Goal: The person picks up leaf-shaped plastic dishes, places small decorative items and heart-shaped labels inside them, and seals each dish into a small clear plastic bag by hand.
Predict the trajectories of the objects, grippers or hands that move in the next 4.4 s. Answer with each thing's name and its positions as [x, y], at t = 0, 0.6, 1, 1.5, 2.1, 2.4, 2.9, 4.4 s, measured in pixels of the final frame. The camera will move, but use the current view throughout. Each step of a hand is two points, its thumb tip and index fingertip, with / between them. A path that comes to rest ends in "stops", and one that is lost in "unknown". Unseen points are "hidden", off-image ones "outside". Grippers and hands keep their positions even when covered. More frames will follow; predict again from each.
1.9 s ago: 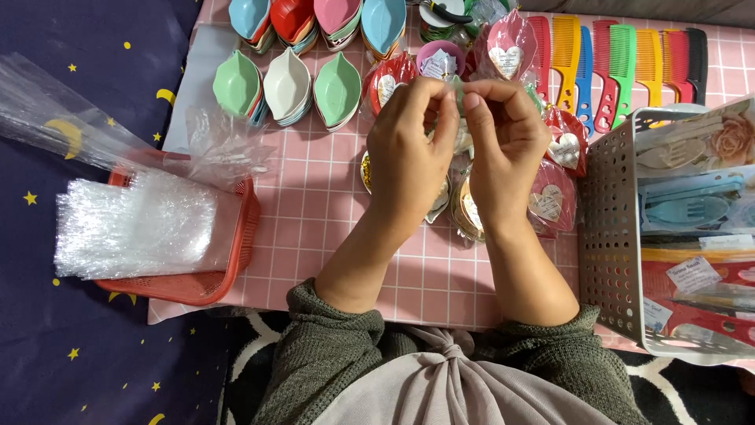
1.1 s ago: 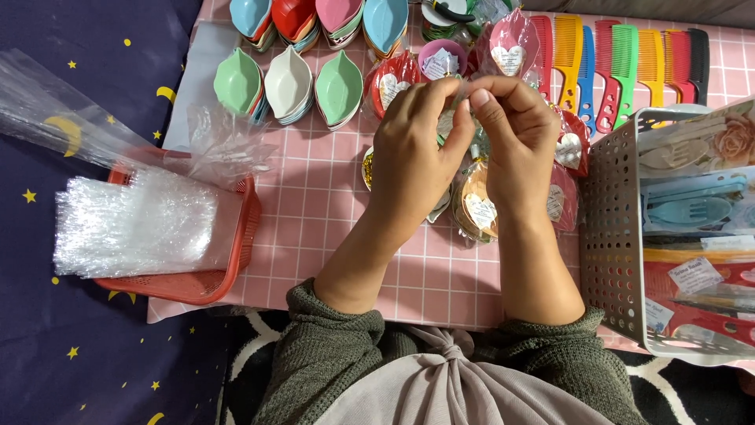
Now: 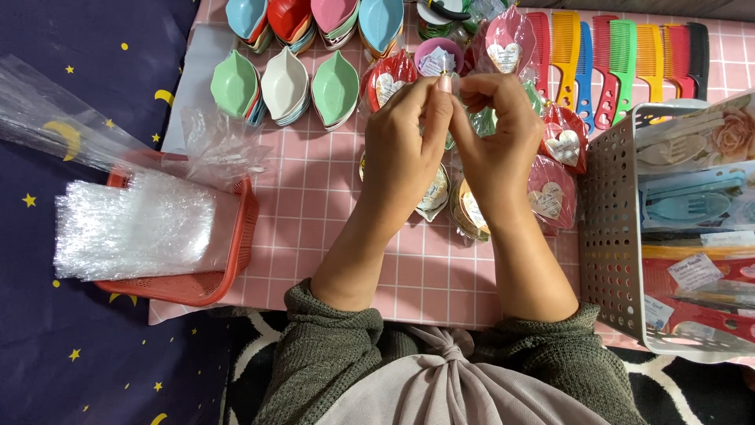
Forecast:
bagged green leaf dish with heart label: [451, 128] [413, 153] [346, 151] [329, 150] [332, 155] [376, 179] [392, 189] [408, 186]
small metallic twist tie: hidden hidden hidden hidden [400, 148] [418, 124] [415, 141] [407, 146]
left hand: [444, 88]/[448, 106] [435, 116]/[457, 100] [319, 106]/[339, 117] [292, 106]/[315, 109] [299, 107]/[322, 113] [367, 132]/[393, 138] [392, 146]/[411, 160] [396, 147]/[406, 133]
right hand: [450, 92]/[459, 88] [435, 98]/[440, 97] [392, 161]/[386, 164] [384, 176]/[386, 165] [407, 150]/[403, 152] [428, 122]/[434, 123] [418, 139]/[420, 139] [412, 152]/[410, 150]

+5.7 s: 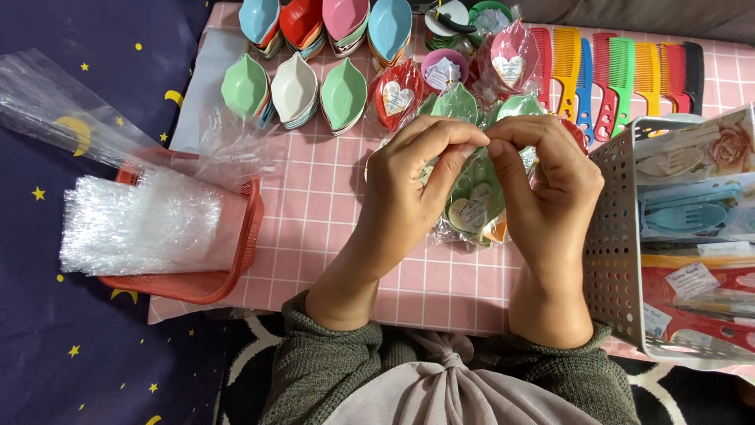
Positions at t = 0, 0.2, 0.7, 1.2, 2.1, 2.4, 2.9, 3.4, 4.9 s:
bagged green leaf dish with heart label: [474, 196] [479, 197] [468, 188] [462, 197] [494, 130] [483, 111] [483, 111] [485, 112] [529, 73]
small metallic twist tie: [487, 144] [486, 138] [463, 132] [449, 132] [522, 73] [500, 61] [500, 64] [501, 63] [541, 22]
left hand: [469, 142]/[487, 140] [468, 139]/[483, 137] [453, 130]/[458, 124] [441, 124]/[442, 108] [502, 131]/[480, 77] [466, 105]/[462, 76] [464, 106]/[464, 79] [466, 107]/[467, 79] [427, 127]/[422, 138]
right hand: [492, 132]/[489, 138] [490, 130]/[499, 132] [479, 141]/[466, 134] [460, 149]/[455, 131] [530, 92]/[534, 78] [501, 96]/[491, 98] [499, 94]/[493, 103] [499, 94]/[493, 104] [562, 71]/[562, 87]

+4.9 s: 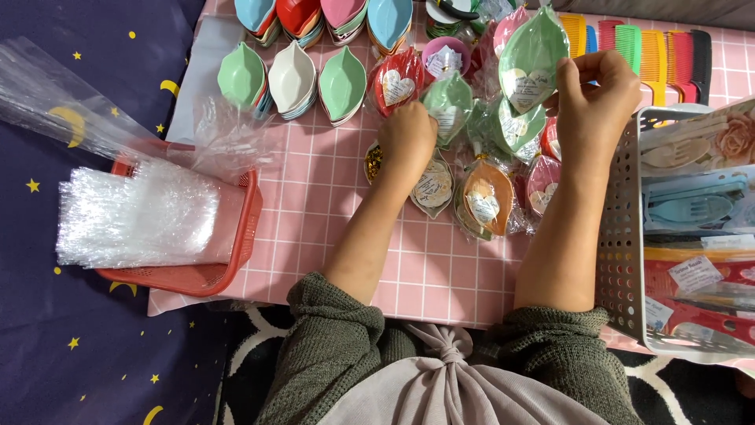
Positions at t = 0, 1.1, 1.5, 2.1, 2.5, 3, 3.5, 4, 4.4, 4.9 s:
bagged green leaf dish with heart label: [532, 61] [517, 120] [510, 121] [501, 124] stops
bagged pink leaf dish with heart label: [510, 35] [510, 35] [510, 35] [510, 35] [510, 35] [494, 54] [526, 43] [512, 52] stops
left hand: [427, 117]/[422, 129] [415, 103]/[402, 111] [421, 113]/[413, 118] [418, 116]/[408, 116] [415, 120]/[409, 120] [411, 116]/[409, 119] [411, 115]/[409, 119] [410, 114]/[409, 119] [413, 113]/[410, 116] [417, 116]/[410, 115]
right hand: [566, 58]/[566, 75] [549, 98]/[556, 95] [535, 109]/[539, 99] [516, 115]/[523, 112] [531, 118]/[523, 105] [506, 46]/[526, 83] [555, 40]/[541, 51] [545, 56]/[530, 73] [544, 113]/[579, 90] [534, 139]/[567, 116]

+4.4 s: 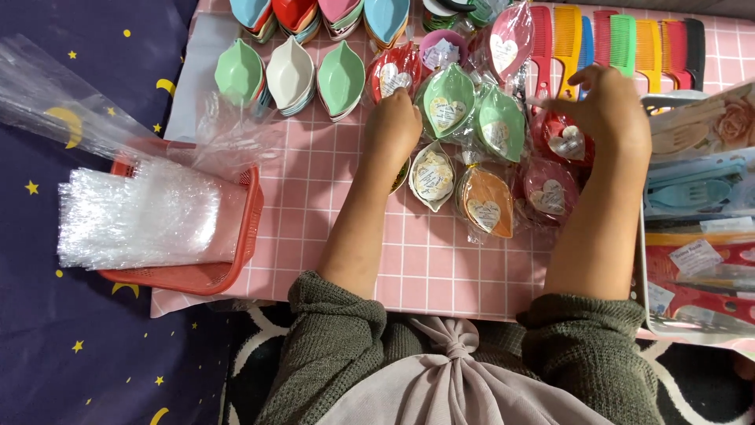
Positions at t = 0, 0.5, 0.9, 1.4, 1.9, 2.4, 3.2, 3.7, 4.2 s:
green leaf-shaped dish: [340, 77] [340, 77] [340, 77] [340, 77] [340, 77] [340, 77] [340, 77] [345, 79] [367, 32]
small clear plastic bag: hidden hidden hidden hidden hidden hidden [180, 220] [168, 227] [313, 249]
left hand: [410, 107]/[408, 110] [414, 110]/[408, 109] [412, 99]/[401, 94] [354, 74]/[360, 75] [341, 167]/[348, 166] [162, 231]/[143, 238] [182, 242]/[174, 243] [153, 258]/[148, 261] [282, 232]/[285, 228]
right hand: [541, 104]/[575, 80] [531, 130]/[563, 107] [563, 99]/[592, 84] [461, 236]/[474, 190] [464, 223]/[480, 188] [460, 220]/[480, 187] [434, 29]/[427, 30] [366, 62]/[367, 58] [410, 19]/[406, 7]

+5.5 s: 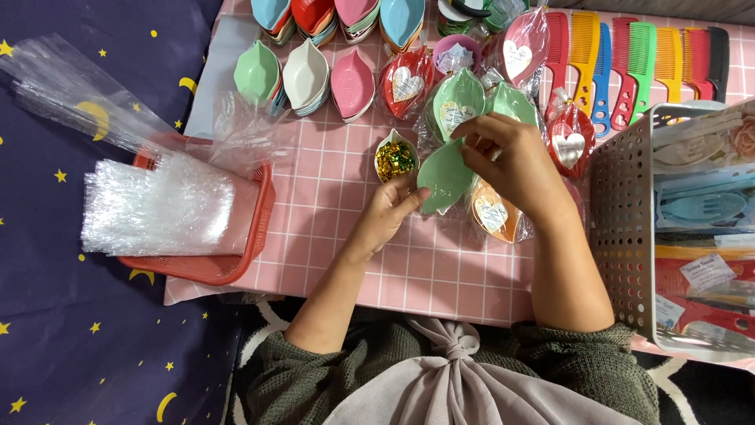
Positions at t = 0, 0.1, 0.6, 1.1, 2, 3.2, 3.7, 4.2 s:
green leaf-shaped dish: [446, 175] [442, 184] [433, 199] [383, 190] [381, 190] [404, 209] [400, 205] [404, 212]
small clear plastic bag: [436, 205] [434, 211] [423, 223] [382, 201] [381, 200] [401, 220] stops
heart-shaped paper label: hidden hidden hidden hidden [434, 180] [415, 176] [401, 214] [403, 218]
left hand: [433, 191]/[434, 174] [427, 188]/[428, 166] [420, 227]/[424, 203] [371, 194]/[376, 177] [366, 196]/[370, 177] [391, 208]/[399, 189] [383, 206]/[391, 191] [395, 192]/[403, 182]
right hand: [465, 150]/[453, 132] [459, 157]/[449, 143] [442, 167]/[439, 164] [445, 166]/[447, 167] [442, 195]/[454, 167] [412, 164]/[403, 161] [409, 178]/[407, 174] [408, 183]/[410, 179]

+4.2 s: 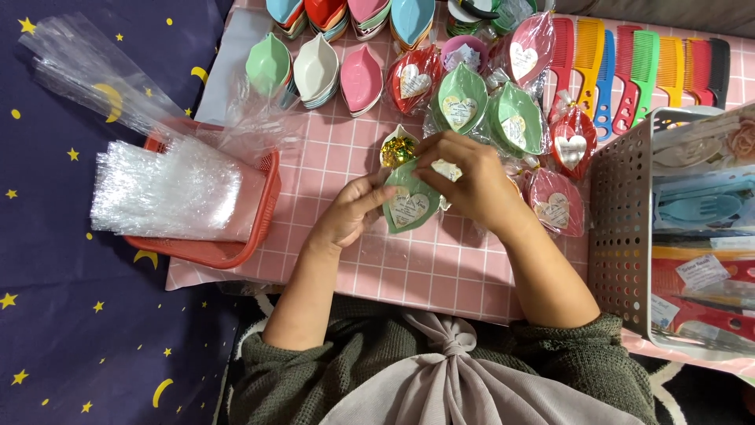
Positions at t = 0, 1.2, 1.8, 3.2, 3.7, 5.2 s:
green leaf-shaped dish: [412, 197] [474, 130] [499, 137] [519, 153] [513, 160] [502, 151]
small clear plastic bag: [408, 210] [480, 119] [508, 118] [527, 135] [523, 142] [505, 139]
heart-shaped paper label: [408, 208] [462, 144] [485, 156] [510, 164] [497, 178] [493, 158]
left hand: [401, 182]/[409, 174] [469, 68]/[491, 50] [489, 75]/[494, 78] [497, 85]/[508, 104] [489, 86]/[494, 107] [490, 94]/[492, 95]
right hand: [414, 174]/[417, 170] [534, 96]/[530, 81] [567, 91]/[557, 102] [609, 86]/[588, 99] [609, 88]/[591, 105] [514, 110]/[536, 110]

